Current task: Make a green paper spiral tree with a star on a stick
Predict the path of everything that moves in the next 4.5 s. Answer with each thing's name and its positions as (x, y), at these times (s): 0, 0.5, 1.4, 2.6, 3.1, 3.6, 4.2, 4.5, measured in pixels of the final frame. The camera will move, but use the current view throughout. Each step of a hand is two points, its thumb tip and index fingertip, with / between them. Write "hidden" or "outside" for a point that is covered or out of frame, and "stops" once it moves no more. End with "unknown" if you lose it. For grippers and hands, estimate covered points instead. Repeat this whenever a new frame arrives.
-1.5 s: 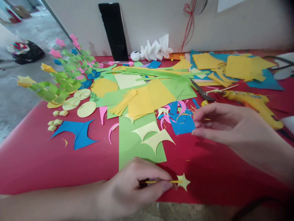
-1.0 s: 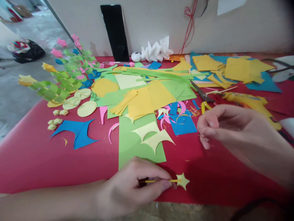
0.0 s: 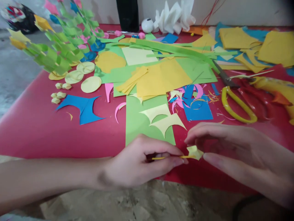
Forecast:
pale yellow paper star on a stick: (184, 157) (177, 155) (175, 154) (178, 143) (187, 130) (204, 151) hidden hidden
left hand: (182, 162)/(185, 168) (180, 161)/(187, 163) (180, 159)/(187, 162) (178, 149)/(181, 154) (175, 133)/(179, 145) (183, 143)/(184, 157) (207, 112)/(208, 119) (187, 118)/(183, 100)
right hand: (201, 157)/(190, 141) (191, 156)/(188, 144) (187, 154)/(185, 145) unknown

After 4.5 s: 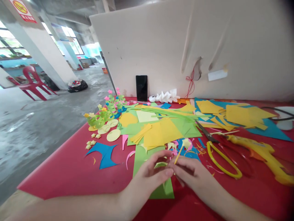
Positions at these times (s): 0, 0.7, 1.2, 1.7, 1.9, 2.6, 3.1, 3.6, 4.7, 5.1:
pale yellow paper star on a stick: (181, 152) (155, 138) (155, 137) (155, 137) (155, 137) hidden hidden hidden hidden hidden
long green paper strip: (171, 113) (171, 113) (165, 111) (192, 61) (232, 40) (180, 156) (184, 168) (190, 174) (190, 176) (188, 176)
left hand: (173, 169)/(173, 155) (163, 190)/(179, 199) (163, 192)/(176, 201) (164, 192)/(179, 204) (160, 197)/(177, 209) (175, 117)/(176, 117) (191, 139)/(197, 144) (197, 142)/(197, 144) (193, 140)/(201, 138) (193, 142)/(201, 136)
right hand: (170, 163)/(173, 177) (163, 140)/(169, 139) (161, 111)/(162, 108) (193, 47)/(191, 46) (232, 19)/(221, 26) (175, 140)/(174, 144) (191, 132)/(192, 131) (194, 133)/(189, 135) (206, 138)/(191, 136) (208, 138)/(201, 135)

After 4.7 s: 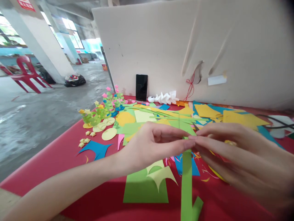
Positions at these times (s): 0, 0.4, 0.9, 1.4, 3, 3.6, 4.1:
long green paper strip: (187, 181) (184, 181) (180, 182) (186, 182) (177, 185) (177, 175) (175, 172)
left hand: (192, 144)/(200, 143) (192, 147)/(200, 141) (191, 149)/(195, 127) (197, 149)/(197, 139) (197, 174)/(196, 143) (198, 160)/(190, 138) (198, 159)/(198, 140)
right hand: (205, 143)/(191, 140) (207, 143)/(201, 140) (197, 142)/(192, 140) (201, 146)/(194, 145) unknown

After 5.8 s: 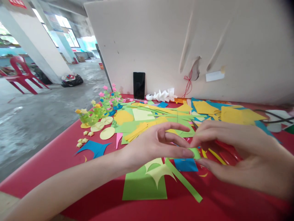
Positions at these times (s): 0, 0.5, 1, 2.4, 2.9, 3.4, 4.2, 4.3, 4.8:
long green paper strip: (170, 165) (169, 169) (169, 168) (180, 153) (181, 152) (195, 160) (186, 189) (190, 191) (192, 180)
right hand: (198, 160)/(189, 150) (196, 161)/(190, 153) (195, 157)/(189, 148) (201, 147)/(201, 142) (201, 145)/(201, 139) (196, 163)/(195, 155) (189, 183)/(187, 176) (189, 184)/(185, 173) (181, 169)/(178, 156)

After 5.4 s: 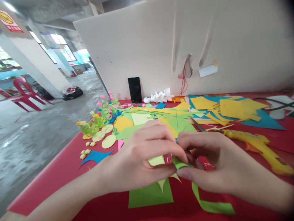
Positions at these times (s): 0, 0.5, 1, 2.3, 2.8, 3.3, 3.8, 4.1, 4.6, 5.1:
long green paper strip: (195, 187) (199, 197) (189, 183) (191, 187) (197, 196) (185, 176) (195, 192) (198, 181) (191, 194) (187, 179)
left hand: (180, 161)/(185, 163) (180, 173)/(185, 175) (177, 157)/(179, 160) (180, 158)/(182, 165) (182, 174)/(187, 177) (182, 152)/(180, 156) (179, 169)/(188, 173) (181, 155)/(183, 157) (178, 170)/(185, 173) (179, 154)/(181, 156)
right hand: (176, 170)/(184, 170) (183, 180)/(188, 176) (170, 165)/(175, 164) (170, 171)/(174, 169) (184, 179)/(186, 179) (172, 162)/(173, 161) (180, 177)/(186, 178) (172, 163)/(175, 161) (175, 178)/(185, 179) (169, 164)/(171, 161)

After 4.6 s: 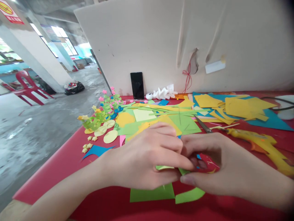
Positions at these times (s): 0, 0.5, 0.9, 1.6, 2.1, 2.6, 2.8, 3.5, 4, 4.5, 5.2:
long green paper strip: (197, 193) (194, 178) (191, 176) (189, 174) (187, 190) (193, 182) (190, 182) (196, 194) (209, 183) (202, 178) (189, 185)
left hand: (183, 167)/(191, 171) (185, 151)/(187, 153) (186, 156)/(185, 157) (186, 153)/(184, 155) (181, 175)/(187, 178) (182, 160)/(188, 160) (181, 161)/(188, 166) (183, 169)/(189, 172) (186, 155)/(185, 155) (188, 159)/(183, 157) (186, 170)/(188, 170)
right hand: (179, 175)/(190, 177) (174, 161)/(176, 158) (175, 162)/(179, 163) (173, 160)/(176, 159) (181, 176)/(188, 176) (179, 164)/(186, 168) (181, 166)/(187, 168) (183, 175)/(189, 178) (175, 160)/(181, 163) (176, 160)/(176, 158) (180, 174)/(189, 173)

